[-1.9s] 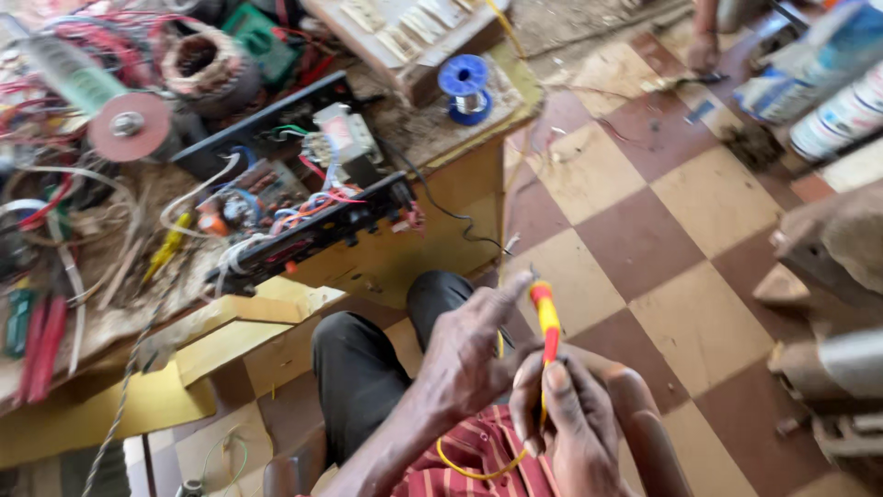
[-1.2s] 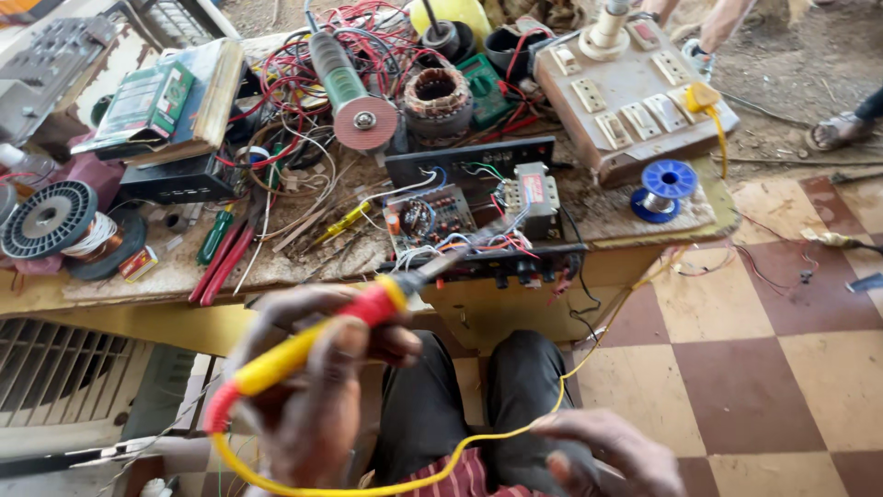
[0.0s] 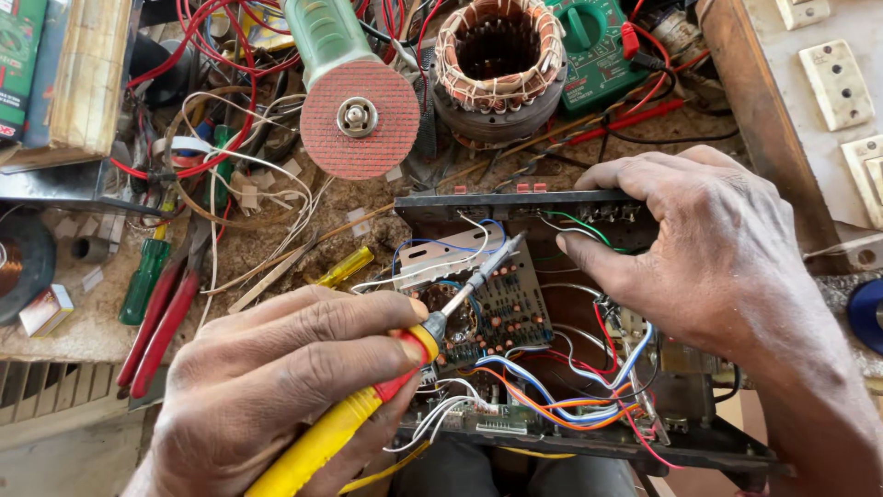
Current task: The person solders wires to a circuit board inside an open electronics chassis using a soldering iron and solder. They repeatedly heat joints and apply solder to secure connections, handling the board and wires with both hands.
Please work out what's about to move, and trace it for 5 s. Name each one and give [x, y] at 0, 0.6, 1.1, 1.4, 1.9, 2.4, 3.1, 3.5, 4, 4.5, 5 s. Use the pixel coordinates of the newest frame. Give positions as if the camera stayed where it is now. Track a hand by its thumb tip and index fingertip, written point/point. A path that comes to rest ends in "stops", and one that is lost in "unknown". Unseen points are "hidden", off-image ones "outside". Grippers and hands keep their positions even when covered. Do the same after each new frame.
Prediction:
red and yellow soldering iron: [411, 348] [453, 319] [456, 311] [455, 308] [452, 323] [453, 320] [456, 324] stops
left hand: [414, 375]/[408, 346] [440, 365]/[455, 324] [444, 352]/[453, 318] [438, 346]/[451, 313] [437, 362]/[451, 330] [440, 363]/[455, 327] [439, 373]/[460, 340] [430, 394]/[460, 345] [431, 394]/[466, 343] [418, 410]/[459, 344] [423, 396]/[458, 343]

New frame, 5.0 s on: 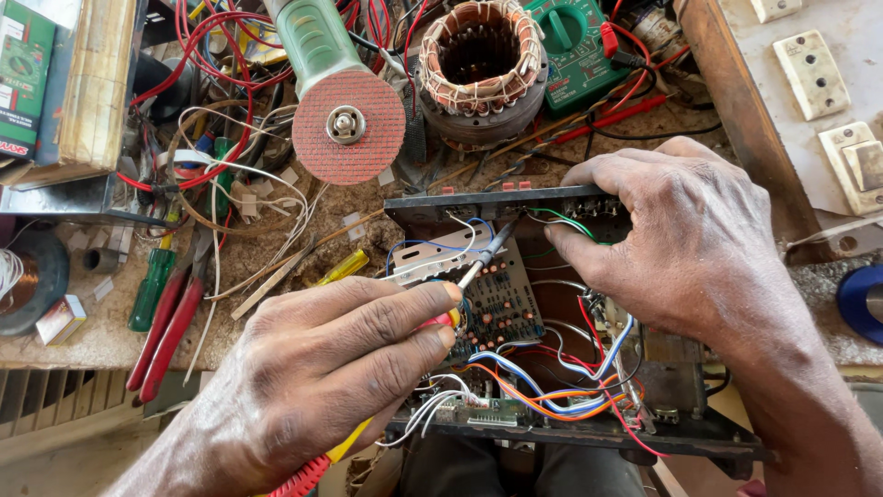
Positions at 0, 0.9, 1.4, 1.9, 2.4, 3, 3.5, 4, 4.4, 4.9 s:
left hand: [411, 384]/[441, 331] [406, 399]/[440, 340] [400, 437]/[446, 359] [400, 438]/[444, 359] [400, 422]/[439, 357] [405, 413]/[445, 354] [401, 431]/[444, 363] stops

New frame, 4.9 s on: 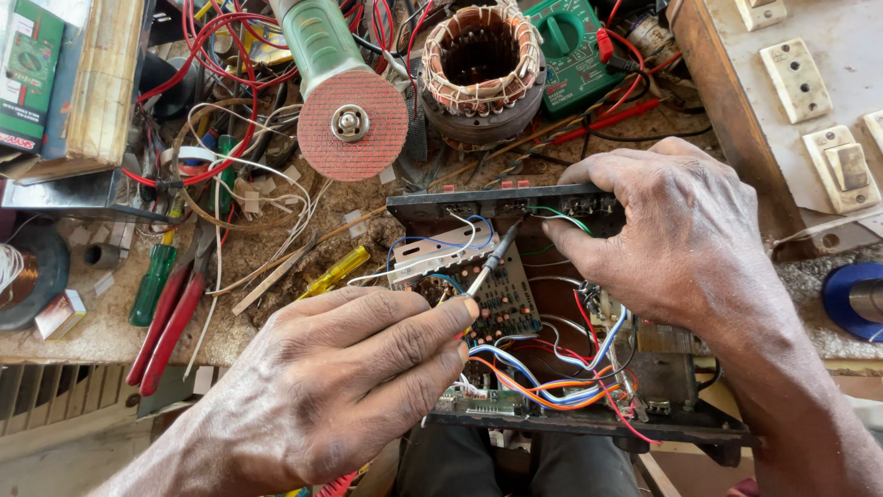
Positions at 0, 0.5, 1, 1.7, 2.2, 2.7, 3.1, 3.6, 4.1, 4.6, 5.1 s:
left hand: [411, 413]/[453, 348] [410, 414]/[452, 347] [410, 402]/[442, 342] [417, 400]/[451, 342] [401, 419]/[447, 347] [409, 404]/[445, 344] [407, 396]/[438, 345] [403, 392]/[438, 336] [408, 400]/[438, 349] [404, 409]/[439, 350] [386, 431]/[431, 357]

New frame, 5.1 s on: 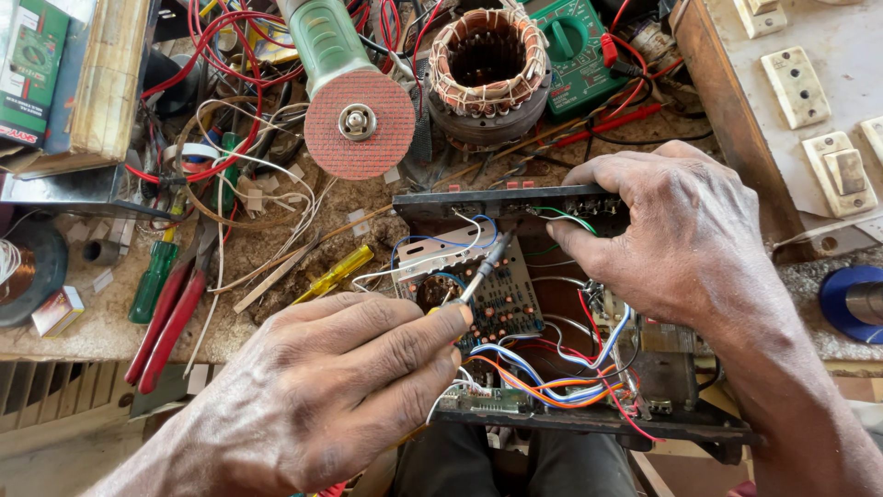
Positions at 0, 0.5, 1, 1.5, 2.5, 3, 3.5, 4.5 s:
red and yellow soldering iron: [446, 320] [409, 355] outside [207, 466] [113, 346] outside outside outside
thin white wire: [555, 218] [555, 218] [555, 218] [555, 218] [538, 231] [533, 344] [556, 395] [539, 365]
left hand: [396, 427]/[441, 353] [364, 455]/[398, 376] outside [234, 482]/[188, 473] [153, 367]/[81, 329] outside outside outside
right hand: [557, 235]/[578, 193] [550, 243]/[576, 189] [544, 219]/[574, 181] [531, 264]/[546, 234] [512, 257]/[526, 244] [499, 481]/[507, 457] outside outside/[516, 493]

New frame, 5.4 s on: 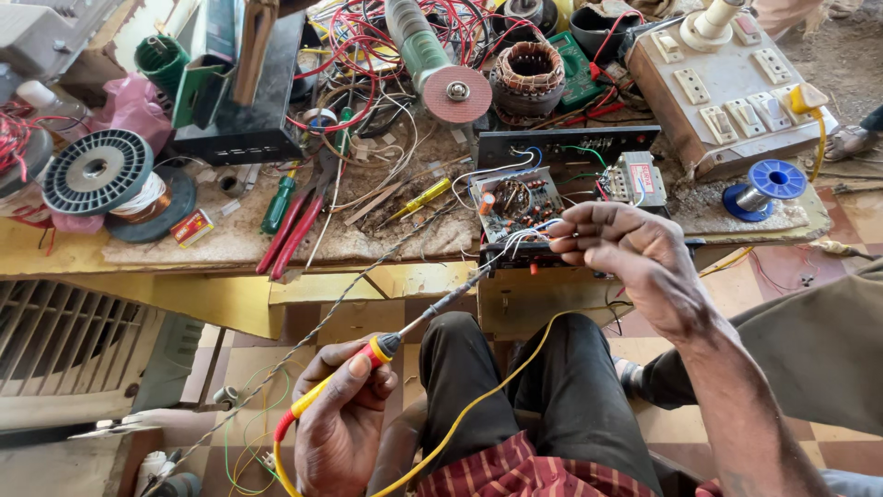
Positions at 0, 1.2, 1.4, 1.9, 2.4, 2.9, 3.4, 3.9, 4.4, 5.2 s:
red and yellow soldering iron: [371, 355] [375, 341] [381, 306] [390, 253] [419, 243] [439, 233] [439, 235] [438, 234] [444, 229] [447, 232]
thin white wire: [568, 203] [569, 194] [555, 194] [537, 180] [528, 181] [525, 183] stops
left hand: [356, 362]/[363, 345] [360, 347]/[369, 329] [366, 313]/[374, 297] [376, 254]/[385, 247] [418, 256]/[410, 238] [446, 246]/[434, 224] [446, 249]/[433, 225] [446, 247]/[431, 226] [454, 241]/[439, 219] [456, 246]/[443, 222]
right hand: [590, 241]/[568, 219] [573, 211]/[578, 205] [564, 200]/[567, 195] [543, 196]/[529, 160] [548, 183]/[538, 173] [538, 187]/[541, 176] [540, 187]/[543, 180] [534, 184]/[537, 172] stops

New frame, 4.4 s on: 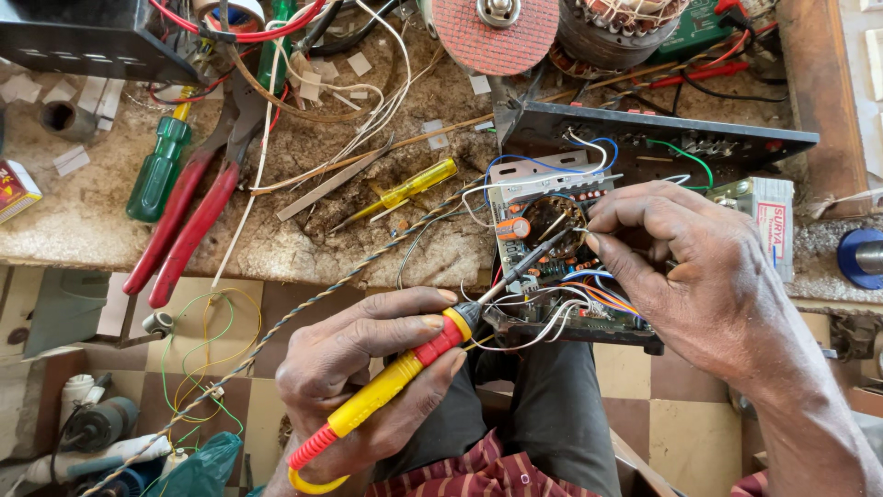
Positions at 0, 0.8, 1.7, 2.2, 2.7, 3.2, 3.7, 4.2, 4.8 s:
red and yellow soldering iron: [443, 337] [448, 339] [443, 339] [429, 345] [590, 256] [614, 238] [613, 231] [630, 208] [647, 199]
thin white wire: [582, 231] [582, 231] [585, 233] [593, 226] [707, 152] [677, 163] [654, 165] [656, 161] [662, 162]
left hand: [456, 355]/[436, 324] [459, 360]/[443, 330] [457, 356]/[438, 328] [441, 369]/[424, 334] [565, 297]/[600, 252] [587, 283]/[628, 234] [585, 286]/[623, 230] [590, 295]/[636, 214] [604, 269]/[649, 207]
right hand: [601, 248]/[606, 227] [597, 250]/[603, 230] [598, 249]/[604, 231] [613, 242]/[618, 222] [727, 168]/[737, 150] [699, 181]/[704, 159] [670, 180]/[699, 163] [667, 180]/[711, 183] [675, 182]/[709, 183]

